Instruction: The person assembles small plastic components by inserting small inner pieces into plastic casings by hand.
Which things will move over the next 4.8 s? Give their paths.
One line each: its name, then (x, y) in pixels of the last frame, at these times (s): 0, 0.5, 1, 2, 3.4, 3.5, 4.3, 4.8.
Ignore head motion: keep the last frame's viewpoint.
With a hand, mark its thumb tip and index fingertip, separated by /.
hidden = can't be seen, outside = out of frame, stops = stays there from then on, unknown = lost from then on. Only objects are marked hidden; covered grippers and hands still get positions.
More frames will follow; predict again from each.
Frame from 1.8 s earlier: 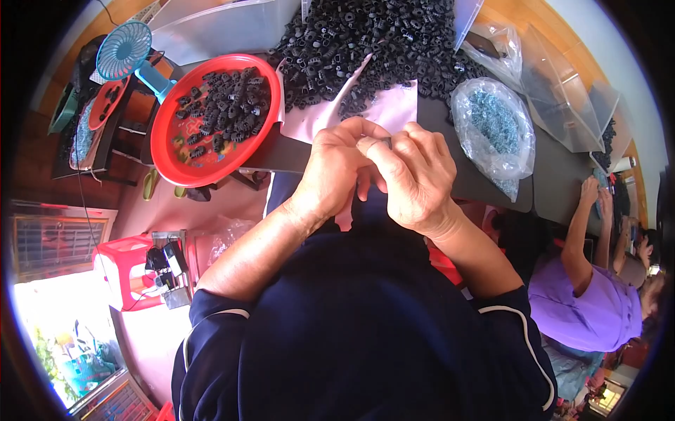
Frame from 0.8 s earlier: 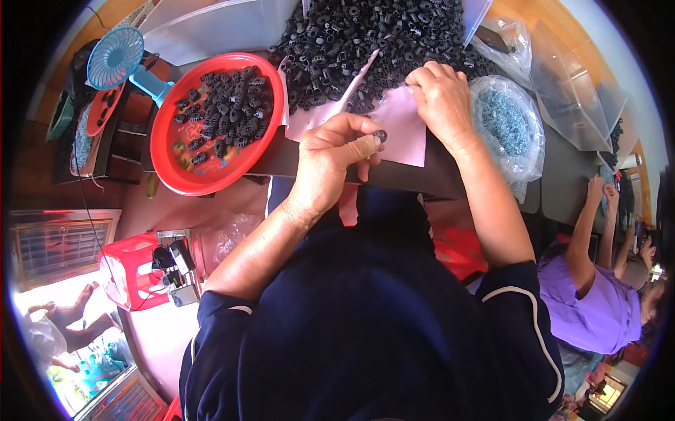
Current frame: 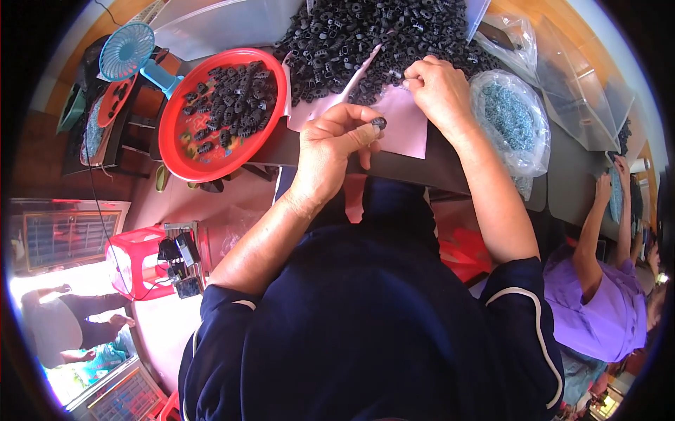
black plastic casing: (379, 123) (379, 122) (381, 110) hidden (390, 109) stops
left hand: (374, 127)/(376, 119) (376, 125)/(377, 120) (376, 111)/(380, 109) unknown
right hand: (412, 80)/(411, 80) (410, 76)/(408, 78) (408, 94)/(402, 86) (405, 102)/(401, 88) (403, 105)/(394, 93) (403, 105)/(393, 92) (407, 106)/(396, 96) (400, 103)/(388, 95)

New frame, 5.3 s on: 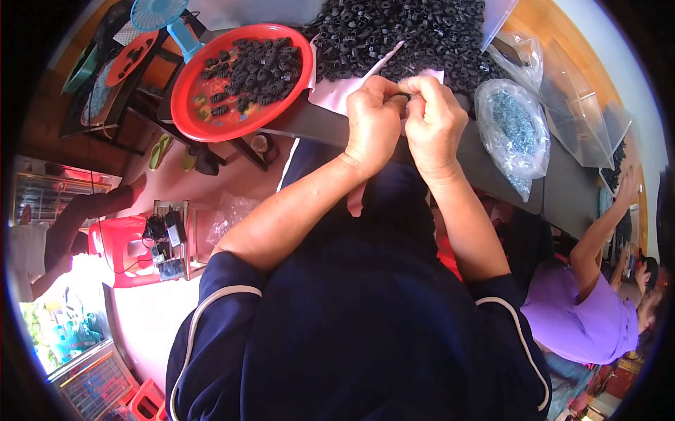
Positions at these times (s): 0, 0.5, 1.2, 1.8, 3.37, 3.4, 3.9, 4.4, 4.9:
left hand: (400, 99)/(401, 97) (405, 104)/(405, 100) (399, 96)/(400, 95) (392, 91)/(397, 90) (391, 114)/(391, 120) (383, 112)/(384, 119) (337, 67)/(337, 54) (424, 82)/(417, 76) (424, 65)/(413, 61)
right hand: (418, 97)/(410, 88) (422, 91)/(420, 84) (408, 101)/(419, 72) (393, 105)/(401, 107) (397, 127)/(397, 105) (389, 126)/(389, 105) (436, 85)/(432, 79) (453, 73)/(452, 66) (461, 67)/(458, 63)

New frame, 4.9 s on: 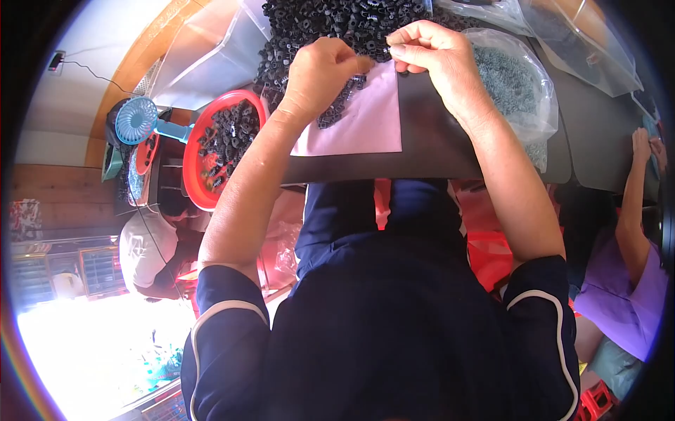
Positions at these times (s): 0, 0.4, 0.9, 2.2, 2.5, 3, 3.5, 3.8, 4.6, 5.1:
black plastic casing: hidden hidden hidden (364, 87) (359, 112) (364, 112) (358, 106) stops
small black plastic insert: hidden hidden hidden hidden hidden hidden hidden (363, 94) (354, 106) (358, 108)
left hand: (366, 64)/(356, 64) (361, 77)/(356, 67) (371, 76)/(362, 68) (367, 90)/(370, 88) (358, 117)/(359, 112) (361, 121)/(362, 114) (355, 114)/(357, 107) stops
right hand: (391, 50)/(388, 45) (393, 54)/(393, 54) (392, 55)/(394, 56) (371, 87)/(371, 82) (387, 70)/(385, 66) (367, 76)/(371, 71) (365, 74)/(365, 73) (368, 88)/(361, 82) (356, 100)/(350, 90) (360, 102)/(351, 98)

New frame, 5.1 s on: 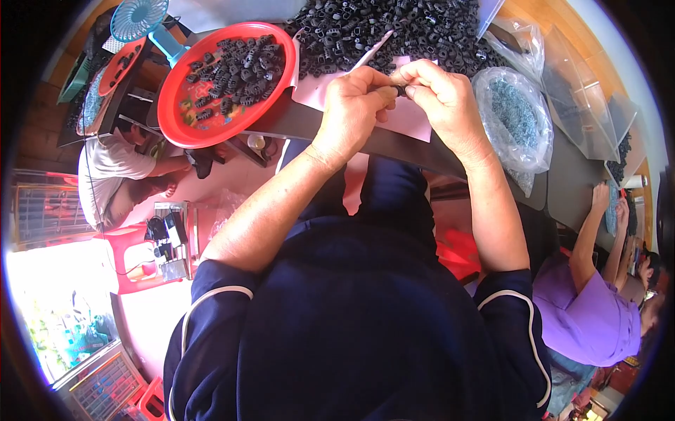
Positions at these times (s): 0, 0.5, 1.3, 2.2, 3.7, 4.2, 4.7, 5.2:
left hand: (394, 91)/(394, 90) (399, 95)/(398, 93) (386, 88)/(387, 88) outside (396, 79)/(404, 77) (401, 40)/(403, 38) (539, 352)/(551, 347) outside/(539, 420)
right hand: (408, 86)/(403, 79) (415, 85)/(406, 79) (393, 96)/(382, 70) (244, 170)/(240, 158) outside outside (482, 149)/(473, 136) (504, 177)/(496, 164)

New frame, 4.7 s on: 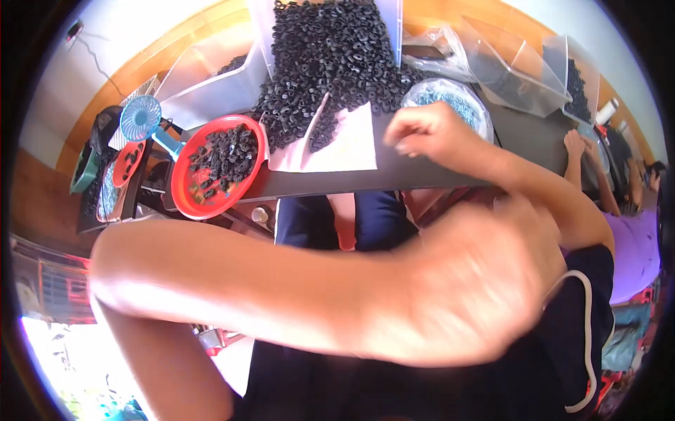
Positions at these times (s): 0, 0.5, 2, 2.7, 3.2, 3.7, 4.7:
left hand: (506, 280)/(516, 271) (574, 375)/(576, 363) (301, 245)/(303, 248) (300, 255)/(301, 256) (312, 220)/(312, 217) (382, 114)/(377, 105) (339, 108)/(352, 109)
right hand: (402, 153)/(392, 147) (451, 168)/(440, 161) outside outside (319, 315)/(296, 307) (389, 67)/(391, 71) (356, 108)/(356, 103)

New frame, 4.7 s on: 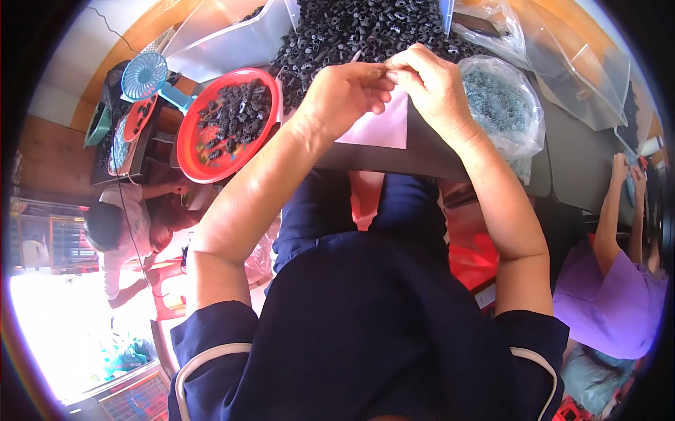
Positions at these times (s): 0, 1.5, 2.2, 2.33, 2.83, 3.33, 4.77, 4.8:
black plastic casing: hidden hidden hidden hidden hidden (349, 186) (351, 100) (352, 103)
left hand: (372, 71)/(388, 73) (373, 194)/(375, 181) (371, 197)/(371, 188) (365, 209)/(363, 202) (362, 238)/(359, 239) (343, 181)/(353, 183) (351, 100)/(350, 97) (352, 104)/(351, 101)
right hand: (393, 74)/(394, 68) (390, 82)/(386, 75) (392, 86)/(388, 84) (380, 85)/(384, 83) (372, 92)/(379, 87) (364, 94)/(370, 92) (382, 89)/(379, 85) (384, 93)/(380, 89)

